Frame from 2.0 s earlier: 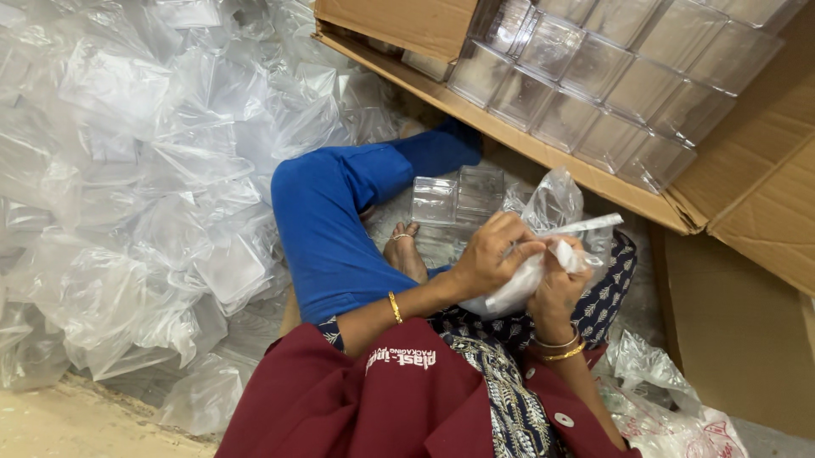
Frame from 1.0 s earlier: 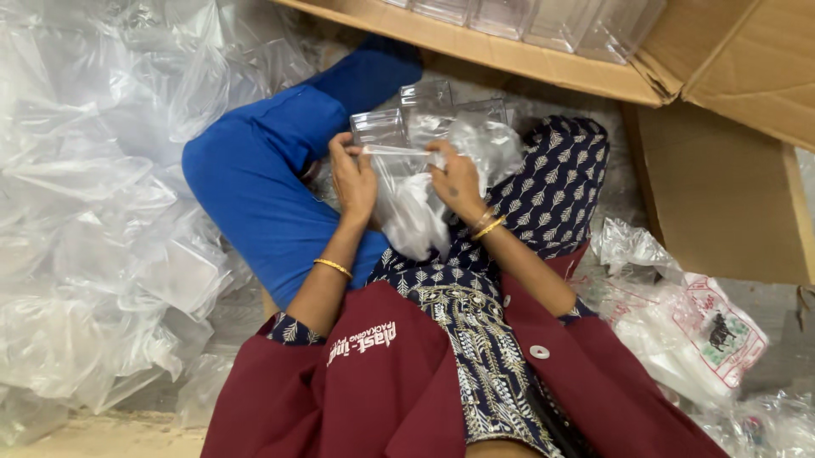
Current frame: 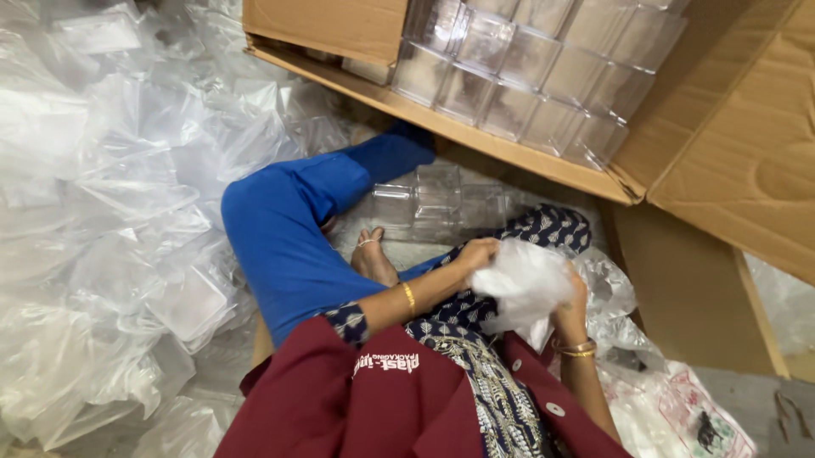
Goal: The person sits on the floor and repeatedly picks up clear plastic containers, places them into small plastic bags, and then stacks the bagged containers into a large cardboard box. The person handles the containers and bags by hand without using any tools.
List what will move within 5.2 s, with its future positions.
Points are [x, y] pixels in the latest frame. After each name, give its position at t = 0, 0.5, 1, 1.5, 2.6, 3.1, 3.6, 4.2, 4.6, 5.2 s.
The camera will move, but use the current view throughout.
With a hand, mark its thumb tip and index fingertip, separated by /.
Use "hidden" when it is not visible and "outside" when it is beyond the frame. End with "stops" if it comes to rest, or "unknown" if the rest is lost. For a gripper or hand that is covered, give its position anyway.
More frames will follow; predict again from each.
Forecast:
bunch of clear plastic bags: [550, 290] [532, 259] [521, 261] [489, 269] [482, 273] [476, 274] [494, 288] [479, 296] [462, 246] [451, 250]
clear plastic container: [522, 280] [427, 243] hidden hidden hidden hidden hidden hidden hidden hidden
clear plastic container: [437, 187] [437, 187] [437, 187] [437, 187] [437, 187] [437, 187] [437, 187] [437, 187] [437, 187] [432, 203]
small clear plastic bag: [522, 282] [425, 240] [17, 141] hidden hidden hidden hidden hidden hidden hidden
small clear plastic bag: hidden hidden hidden hidden [485, 314] [482, 316] [499, 317] [455, 302] [435, 249] [433, 239]
left hand: [500, 246]/[510, 246] [390, 211]/[410, 200] outside [429, 233]/[427, 205] [473, 229]/[465, 230] [476, 233]/[466, 232] [471, 267]/[466, 251] [423, 226]/[417, 224] [399, 196]/[390, 185] [405, 179]/[406, 181]
right hand: [545, 272]/[542, 274] [552, 235]/[557, 229] [546, 227]/[550, 227] [503, 225]/[504, 228] [487, 228]/[490, 236] [490, 231]/[495, 230] [511, 226]/[498, 237] [502, 240]/[497, 258] [457, 219]/[461, 207] [469, 212]/[466, 194]

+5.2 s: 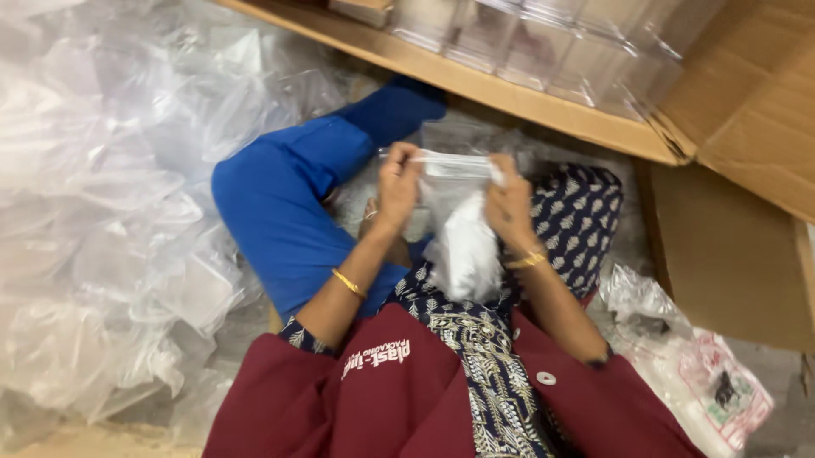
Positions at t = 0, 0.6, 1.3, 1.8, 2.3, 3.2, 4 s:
bunch of clear plastic bags: [474, 229] [539, 220] [536, 212] [497, 219] [513, 231] [525, 246] [546, 215]
clear plastic container: [455, 197] [503, 286] hidden hidden hidden hidden hidden
small clear plastic bag: [455, 219] [510, 281] hidden hidden hidden hidden hidden
small clear plastic bag: hidden hidden hidden hidden [496, 266] [495, 268] [508, 221]
left hand: [423, 155]/[424, 158] [505, 232]/[511, 250] unknown
right hand: [493, 187]/[491, 166] [544, 182]/[532, 201] [564, 201]/[576, 181] [520, 179]/[518, 177] [519, 203]/[524, 192] [572, 208]/[565, 222] [559, 170]/[548, 160]

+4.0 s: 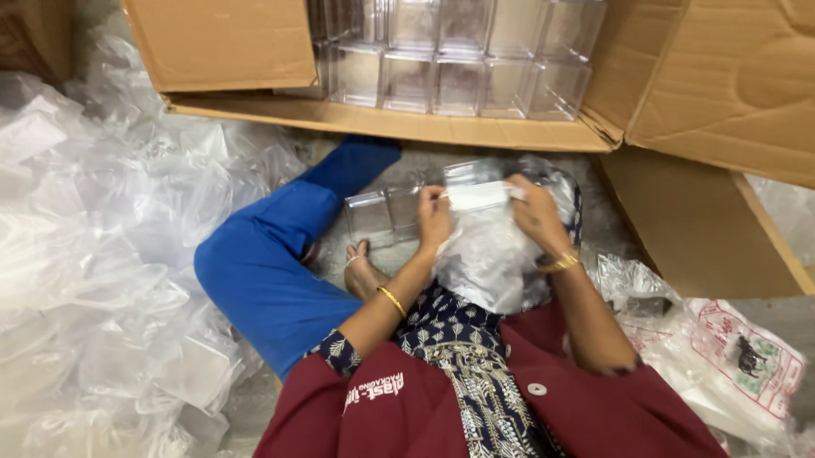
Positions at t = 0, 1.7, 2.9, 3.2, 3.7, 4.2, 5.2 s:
bunch of clear plastic bags: [516, 235] [509, 249] [463, 269] [460, 257] [462, 256] [462, 265] [453, 271]
right hand: [515, 193]/[504, 185] [513, 208]/[517, 214] [455, 221]/[448, 220] [447, 222]/[444, 227] [447, 221]/[447, 231] [449, 227]/[450, 225] [454, 220]/[449, 228]

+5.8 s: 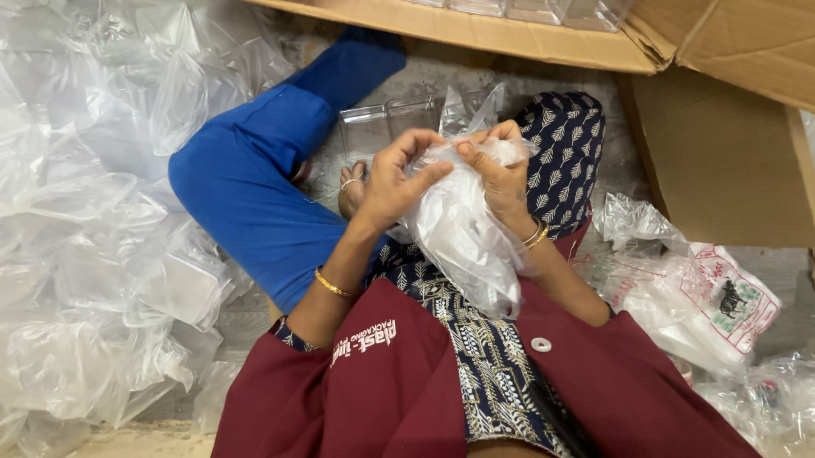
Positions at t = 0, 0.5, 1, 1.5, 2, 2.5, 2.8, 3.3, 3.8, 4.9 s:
bunch of clear plastic bags: [469, 191] [467, 199] [445, 170] [427, 146] [569, 220] [550, 171] [526, 143] [498, 168] [492, 169] [477, 159]
clear plastic container: [364, 130] [364, 130] [364, 130] [368, 130] [529, 220] [509, 221] [450, 215] hidden hidden hidden
small clear plastic bag: [462, 232] [461, 237] [400, 206] [382, 183] [530, 225] [515, 220] [459, 210] hidden hidden hidden
left hand: [438, 160]/[435, 151] [443, 175]/[446, 181] [349, 156]/[344, 148] [343, 145]/[343, 132] [489, 147]/[489, 157] [497, 165]/[508, 174] [432, 157]/[440, 169] unknown
right hand: [464, 147]/[487, 141] [474, 148]/[463, 160] [424, 159]/[425, 155] [397, 150]/[397, 141] [573, 171]/[568, 181] [529, 141]/[528, 146] [505, 125]/[515, 136] [516, 144]/[535, 113] [500, 163]/[506, 140] [464, 144]/[486, 127]

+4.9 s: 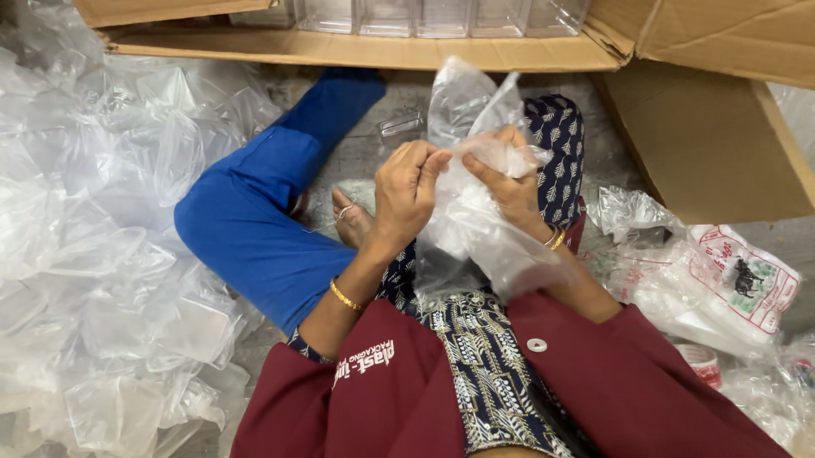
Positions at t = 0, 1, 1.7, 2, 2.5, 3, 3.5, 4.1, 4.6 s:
bunch of clear plastic bags: [481, 172] [491, 176] [475, 166] [438, 128] [428, 126] [532, 124] [549, 176] [507, 148] [518, 148]
clear plastic container: [402, 132] [402, 132] [402, 132] [390, 125] [380, 126] [487, 150] [507, 158] [145, 99] outside
small clear plastic bag: [481, 229] [480, 232] [432, 190] [395, 161] [385, 155] [492, 157] [511, 172] [137, 97] outside
left hand: [450, 151]/[444, 158] [464, 179]/[455, 172] [388, 154]/[383, 144] [369, 135]/[362, 129] [362, 131]/[363, 125] [455, 139]/[456, 132] [477, 130]/[493, 137] [92, 113]/[116, 104] unknown
right hand: [467, 160]/[485, 142] [480, 152]/[474, 160] [457, 148]/[453, 145] [418, 141]/[424, 134] [416, 135]/[415, 134] [536, 155]/[542, 126] [517, 142]/[526, 139] [525, 121]/[541, 102] [510, 108]/[514, 81]

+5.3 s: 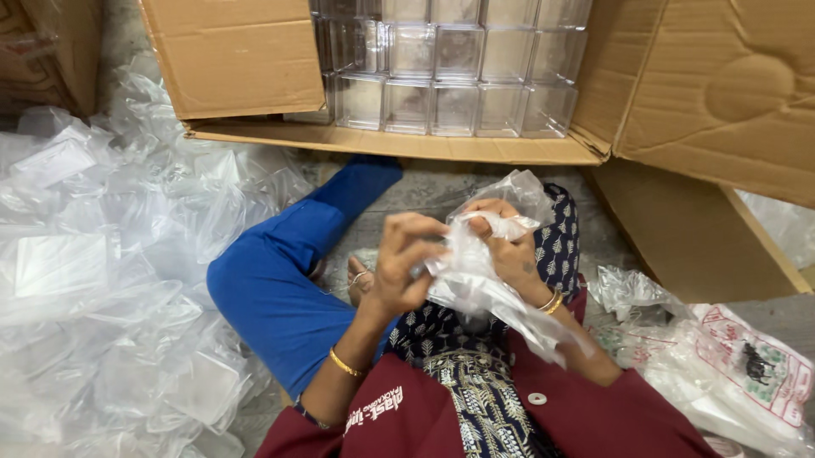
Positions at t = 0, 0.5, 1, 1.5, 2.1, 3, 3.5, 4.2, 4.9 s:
bunch of clear plastic bags: [490, 254] [491, 266] [485, 259] [483, 247] [482, 247] [493, 280] [512, 233] [543, 225] [525, 255]
clear plastic container: hidden hidden hidden hidden hidden hidden [464, 239] [530, 265] [410, 234]
small clear plastic bag: [497, 293] [473, 330] [462, 317] [460, 309] [453, 312] [462, 314] [470, 239] [530, 269] [409, 230]
left hand: [433, 266]/[441, 255] [465, 241]/[455, 233] [452, 229]/[446, 231] [445, 224]/[442, 226] [463, 241]/[454, 228] [393, 227]/[403, 218] [445, 216]/[437, 209] [494, 215]/[497, 217] [388, 217]/[396, 209]
right hand: [477, 225]/[479, 216] [473, 230]/[469, 228] [468, 228]/[482, 221] [480, 216]/[481, 212] [475, 220]/[469, 235] [511, 230]/[504, 240] [496, 206]/[497, 199] [567, 228]/[563, 232] [522, 213]/[529, 205]

